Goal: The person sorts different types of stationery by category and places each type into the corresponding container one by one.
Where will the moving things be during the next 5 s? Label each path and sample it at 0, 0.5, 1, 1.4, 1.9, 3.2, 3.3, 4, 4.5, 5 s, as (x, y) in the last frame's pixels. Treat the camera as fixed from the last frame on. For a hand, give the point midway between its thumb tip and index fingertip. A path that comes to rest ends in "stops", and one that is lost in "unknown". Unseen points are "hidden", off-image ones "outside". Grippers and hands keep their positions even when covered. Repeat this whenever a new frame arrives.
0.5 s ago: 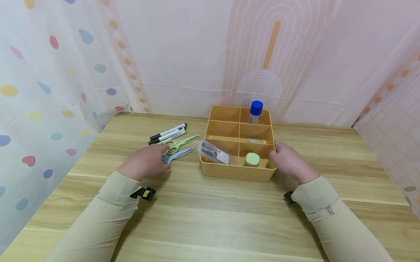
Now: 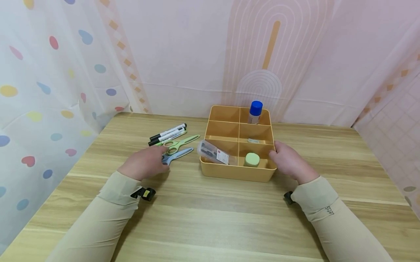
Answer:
blue scissors: (177, 155) (177, 155) (176, 155) (177, 156) (178, 155) (179, 146) (180, 145) (183, 139) (189, 136) (196, 134)
left hand: (160, 159) (160, 159) (160, 159) (159, 158) (159, 159) (162, 152) (162, 151) (165, 146) (169, 141) (175, 138)

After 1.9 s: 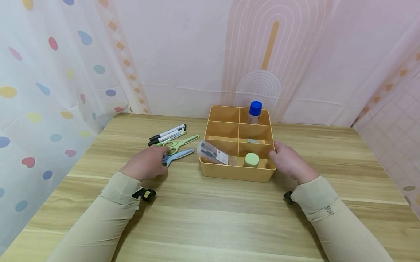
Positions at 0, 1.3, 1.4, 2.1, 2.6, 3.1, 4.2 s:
blue scissors: (177, 156) (178, 146) (178, 146) (181, 139) (186, 136) (193, 134) (200, 129)
left hand: (159, 160) (162, 152) (162, 152) (164, 147) (169, 142) (174, 139) (180, 135)

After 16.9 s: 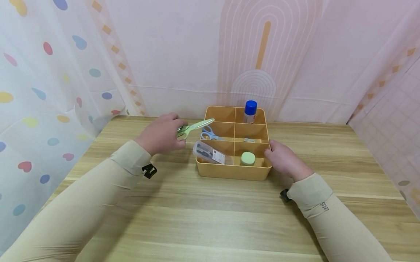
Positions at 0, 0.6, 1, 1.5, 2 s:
green scissors: (194, 127) (198, 127) (200, 128) (203, 128) (206, 128)
left hand: (175, 134) (180, 133) (182, 132) (184, 131) (188, 130)

